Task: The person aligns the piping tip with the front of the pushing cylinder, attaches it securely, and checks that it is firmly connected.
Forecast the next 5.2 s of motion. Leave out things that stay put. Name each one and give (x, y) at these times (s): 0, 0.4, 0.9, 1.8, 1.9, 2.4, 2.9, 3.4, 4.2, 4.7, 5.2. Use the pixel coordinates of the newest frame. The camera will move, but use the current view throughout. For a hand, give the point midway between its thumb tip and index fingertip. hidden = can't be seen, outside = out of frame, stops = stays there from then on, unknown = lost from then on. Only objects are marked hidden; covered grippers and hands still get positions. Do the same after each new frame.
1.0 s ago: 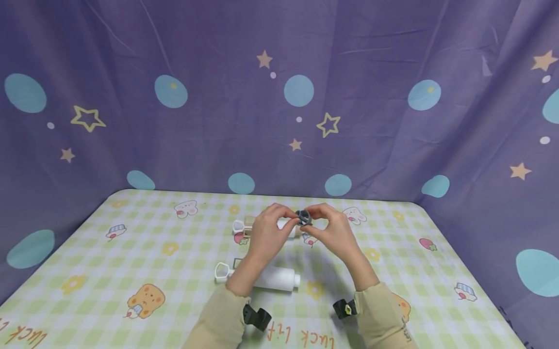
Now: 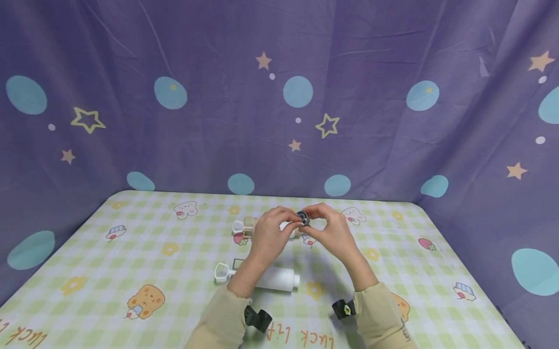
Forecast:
white piping cylinder with gray plunger end: (264, 278) (264, 278) (264, 278) (264, 278) (264, 278) (265, 280) (265, 279) (266, 261) (265, 241) (264, 238) (263, 236)
gray nozzle coupler cap: (303, 218) (302, 219) (304, 222) (309, 250) (309, 253) (307, 266) (307, 271) (307, 258) (302, 240) (302, 237) (300, 235)
slender metal piping tip: (302, 220) hidden hidden hidden hidden hidden hidden hidden (312, 240) (313, 239) (313, 235)
left hand: (294, 222) (294, 223) (290, 226) (281, 269) (280, 273) (273, 284) (273, 284) (275, 265) (274, 243) (273, 239) (274, 237)
right hand: (295, 220) (294, 221) (296, 223) (302, 251) (301, 254) (300, 269) (300, 273) (300, 260) (292, 241) (291, 238) (290, 236)

